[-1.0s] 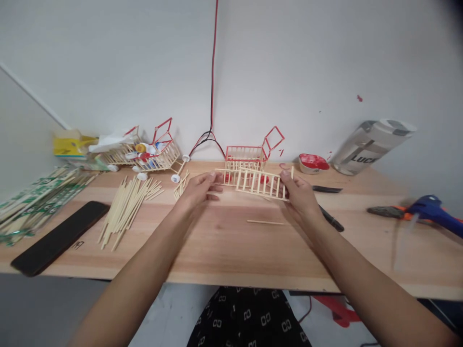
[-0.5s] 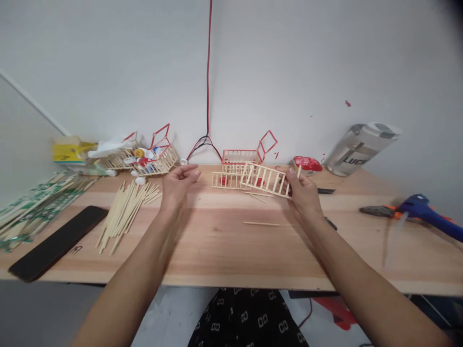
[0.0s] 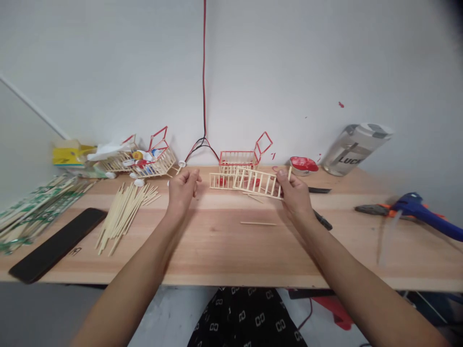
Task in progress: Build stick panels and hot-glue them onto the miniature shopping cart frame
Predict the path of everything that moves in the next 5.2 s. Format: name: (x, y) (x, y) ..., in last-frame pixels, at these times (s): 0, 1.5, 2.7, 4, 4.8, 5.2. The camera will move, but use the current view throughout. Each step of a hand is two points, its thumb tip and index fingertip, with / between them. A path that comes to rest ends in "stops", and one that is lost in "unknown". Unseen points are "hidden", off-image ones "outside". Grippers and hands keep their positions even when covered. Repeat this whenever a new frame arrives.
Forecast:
ladder-like wooden stick panel: (259, 183) (252, 185) (263, 181) (259, 180) (269, 174) (270, 171)
left hand: (201, 171)/(202, 184) (225, 181)/(223, 186) (275, 190)/(273, 194) (106, 194)/(116, 204) (282, 205)/(278, 200) (275, 206)/(275, 213)
right hand: (279, 171)/(279, 184) (275, 173)/(275, 187) (284, 172)/(275, 186) (285, 166)/(279, 175) (291, 166)/(276, 176) (294, 163)/(283, 173)

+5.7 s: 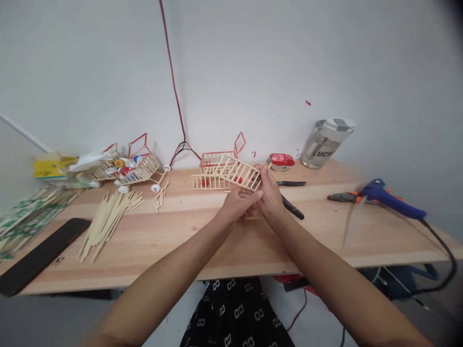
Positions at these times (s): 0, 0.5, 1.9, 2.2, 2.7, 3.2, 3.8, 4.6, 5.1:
ladder-like wooden stick panel: (239, 173) (243, 171) (242, 172) (243, 172) (268, 157) (339, 118) (338, 127) (303, 122) (233, 149)
left hand: (266, 190)/(254, 195) (251, 197)/(242, 207) (219, 191)/(214, 188) (242, 193)/(243, 196) (156, 194)/(164, 192) (196, 190)/(202, 183) (277, 206)/(277, 207) unknown
right hand: (264, 163)/(256, 171) (268, 161)/(258, 169) (265, 162)/(258, 170) (267, 161)/(259, 169) (296, 154)/(284, 159) (377, 127)/(352, 134) (393, 126)/(362, 133) (339, 119)/(320, 131) (252, 136)/(242, 144)

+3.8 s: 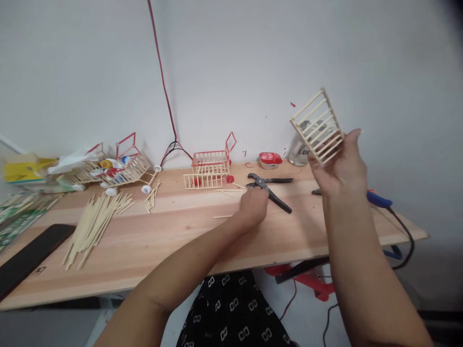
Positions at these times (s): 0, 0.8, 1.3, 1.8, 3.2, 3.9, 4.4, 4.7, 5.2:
ladder-like wooden stick panel: (318, 128) (288, 123) (224, 148) (233, 152) (231, 155) (225, 159) (228, 158) (223, 163) (209, 173)
right hand: (362, 128)/(338, 133) (319, 121)/(303, 132) (242, 136)/(233, 143) (247, 144)/(239, 155) (245, 148)/(238, 156) (239, 147)/(236, 158) (244, 150)/(237, 157) (239, 150)/(234, 159) (228, 155)/(224, 164)

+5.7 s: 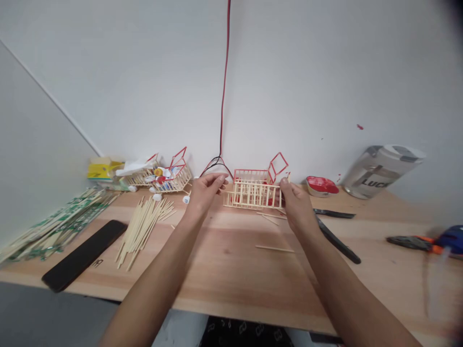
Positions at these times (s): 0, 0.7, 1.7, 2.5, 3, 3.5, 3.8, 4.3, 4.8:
ladder-like wooden stick panel: (257, 196) (252, 201) (251, 202) (236, 194) (235, 196) (244, 197) (245, 200) (242, 200) (238, 202)
left hand: (226, 177)/(228, 176) (229, 188)/(229, 191) (230, 190)/(228, 196) (216, 183)/(214, 186) (215, 182)/(213, 185) (217, 182)/(219, 183) (220, 188)/(220, 189) (222, 189)/(222, 190) (220, 188)/(218, 191)
right hand: (282, 179)/(276, 193) (272, 184)/(272, 198) (273, 184)/(268, 196) (255, 201)/(256, 204) (258, 196)/(257, 201) (263, 194)/(269, 204) (264, 196)/(270, 206) (261, 198)/(266, 206) (258, 198)/(260, 203)

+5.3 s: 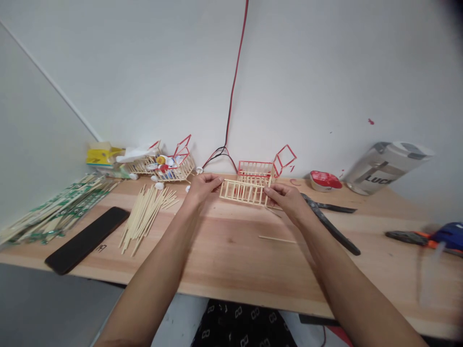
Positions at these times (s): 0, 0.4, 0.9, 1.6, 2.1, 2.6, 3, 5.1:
ladder-like wooden stick panel: (244, 193) (244, 192) (246, 193) (246, 194) (239, 198) (240, 183) (229, 194) (216, 193)
left hand: (226, 178)/(223, 181) (227, 178)/(224, 181) (229, 181)/(224, 185) (229, 186)/(228, 185) (222, 185)/(218, 189) (205, 187)/(208, 189) (194, 194)/(197, 197) (197, 199)/(203, 199)
right hand: (264, 189)/(265, 196) (264, 188)/(267, 195) (266, 188)/(268, 195) (264, 190)/(269, 193) (256, 194)/(261, 197) (261, 186)/(262, 190) (247, 196)/(253, 199) (218, 217)/(216, 203)

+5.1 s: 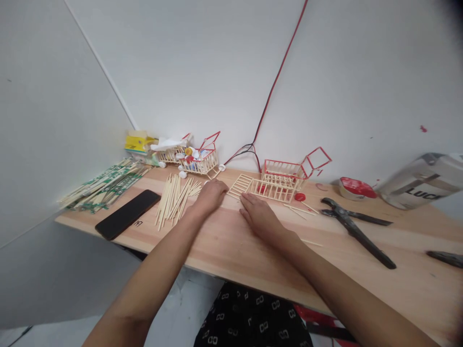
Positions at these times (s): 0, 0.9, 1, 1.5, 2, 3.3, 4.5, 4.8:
ladder-like wooden stick panel: (241, 187) (241, 187) (241, 186) (236, 177) (265, 179) (294, 178) (296, 180) (292, 180)
left hand: (222, 191)/(227, 191) (226, 189)/(229, 192) (227, 188)/(229, 191) (216, 175)/(216, 178) (236, 185)/(237, 187) (268, 195)/(267, 199) (246, 173)/(239, 184) (260, 185)/(253, 192)
right hand: (242, 209)/(240, 197) (243, 209)/(240, 197) (243, 208)/(240, 196) (253, 192)/(248, 198) (254, 193)/(252, 199) (285, 199)/(289, 208) (287, 196)/(283, 202) (283, 199)/(283, 207)

